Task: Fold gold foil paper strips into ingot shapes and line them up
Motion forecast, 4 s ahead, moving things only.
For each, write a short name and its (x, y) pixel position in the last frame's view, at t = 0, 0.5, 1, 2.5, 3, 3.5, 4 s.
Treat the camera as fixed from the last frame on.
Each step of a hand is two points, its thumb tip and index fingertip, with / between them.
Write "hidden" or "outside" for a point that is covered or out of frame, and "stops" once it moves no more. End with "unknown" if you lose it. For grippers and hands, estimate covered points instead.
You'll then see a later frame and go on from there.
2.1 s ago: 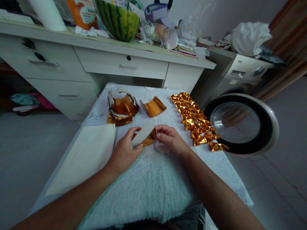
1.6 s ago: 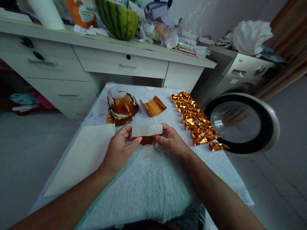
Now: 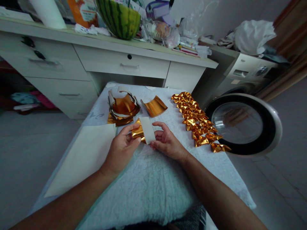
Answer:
gold foil paper strip with white backing: (144, 131) (144, 134) (143, 135) (144, 140) stops
left hand: (142, 137)/(139, 126) (141, 138)/(141, 127) (140, 139)/(142, 129) (141, 145)/(144, 142) (142, 147)/(143, 147) stops
right hand: (150, 144)/(153, 127) (156, 141)/(148, 137) (149, 147)/(147, 149) (149, 147)/(149, 148) stops

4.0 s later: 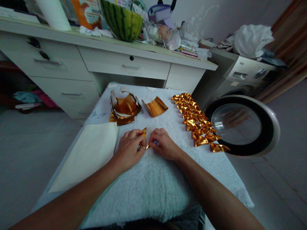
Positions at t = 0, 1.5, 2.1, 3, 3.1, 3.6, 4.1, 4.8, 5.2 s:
gold foil paper strip with white backing: (146, 139) (144, 139) (144, 139) (146, 138) (146, 138) (147, 138) (148, 136) (152, 134) (150, 139)
left hand: (143, 146)/(144, 147) (142, 145)/(143, 147) (145, 146)/(145, 144) (144, 147)/(147, 144) (144, 147)/(147, 144) (144, 147)/(147, 145) (144, 146)/(145, 144) (149, 144)/(145, 129) (144, 138)/(142, 127)
right hand: (150, 144)/(150, 146) (146, 144)/(147, 145) (147, 144)/(148, 142) (152, 143)/(150, 131) (154, 142)/(151, 130) (154, 132)/(154, 127) (154, 128)/(155, 129) (160, 123)/(163, 123) (157, 128)/(154, 125)

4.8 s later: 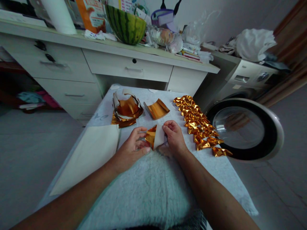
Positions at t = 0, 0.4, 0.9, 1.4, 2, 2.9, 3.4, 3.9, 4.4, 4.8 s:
gold foil paper strip with white backing: (154, 137) (152, 142) (151, 141) (147, 138) (146, 134) (144, 137) stops
left hand: (150, 147)/(147, 131) (146, 141)/(144, 130) (146, 139)/(143, 133) (136, 132)/(138, 131) (144, 145)/(147, 139) (150, 152)/(150, 153) (147, 151)/(148, 152) (145, 146)/(146, 148) (145, 144)/(144, 146) (145, 143)/(144, 145)
right hand: (162, 126)/(165, 126) (159, 131)/(156, 128) (155, 133)/(157, 133) (156, 135)/(154, 135) (155, 133)/(151, 132) (154, 143)/(149, 145) (156, 145)/(150, 146) (158, 146)/(150, 147) (157, 146)/(149, 146) (153, 143)/(148, 142)

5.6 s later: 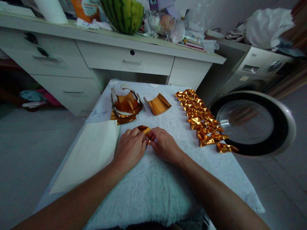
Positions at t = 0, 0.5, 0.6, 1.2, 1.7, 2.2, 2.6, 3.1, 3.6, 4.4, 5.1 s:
gold foil paper strip with white backing: (145, 134) (145, 134) (146, 133) (144, 133) (145, 134) (145, 134) (143, 134) (146, 134) (148, 135) (148, 136) (149, 138)
left hand: (146, 140)/(145, 140) (145, 140)/(146, 139) (145, 140)/(146, 140) (143, 142)/(147, 139) (141, 142)/(146, 139) (143, 142)/(147, 141) (135, 135)/(137, 129) (137, 136)/(140, 131) (140, 139)/(142, 138) (139, 140)/(143, 141) (142, 144)/(145, 146)
right hand: (152, 140)/(150, 139) (152, 140)/(149, 139) (152, 140)/(149, 139) (147, 142)/(149, 138) (153, 140)/(144, 133) (154, 143)/(149, 139) (149, 145)/(149, 143) (159, 143)/(156, 144) (160, 142)/(159, 141) (157, 142)/(155, 141) (160, 144)/(154, 144)

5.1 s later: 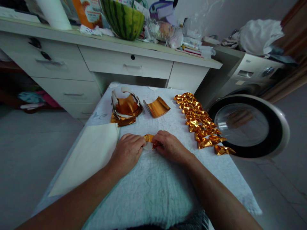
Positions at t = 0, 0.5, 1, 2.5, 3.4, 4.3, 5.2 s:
left hand: (141, 146)/(144, 149) (144, 145)/(145, 148) (145, 144)/(145, 145) (143, 142)/(144, 140) (143, 143)/(145, 143) stops
right hand: (159, 146)/(153, 146) (159, 145)/(152, 147) (157, 144)/(155, 146) (159, 141)/(158, 141) (157, 139)/(152, 142) (147, 143)/(152, 140) (159, 140)/(152, 126)

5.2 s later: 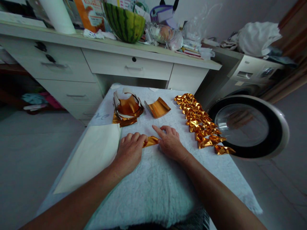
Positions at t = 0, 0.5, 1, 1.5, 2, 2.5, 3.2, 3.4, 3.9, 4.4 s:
left hand: (139, 145)/(146, 144) (139, 145)/(146, 144) (147, 143)/(146, 142) (142, 144)/(148, 141) (139, 145)/(149, 140) (140, 145)/(147, 138) (144, 140)/(147, 136) (143, 138)/(146, 137) (149, 142)/(150, 137) (149, 143)/(150, 138)
right hand: (159, 140)/(153, 126) (163, 139)/(155, 127) (152, 140)/(150, 135) (154, 141)/(149, 135) (159, 142)/(149, 136) (155, 142)/(153, 139) (152, 146)/(152, 139) (152, 148)/(150, 138) (152, 143)/(152, 141) (157, 143)/(151, 140)

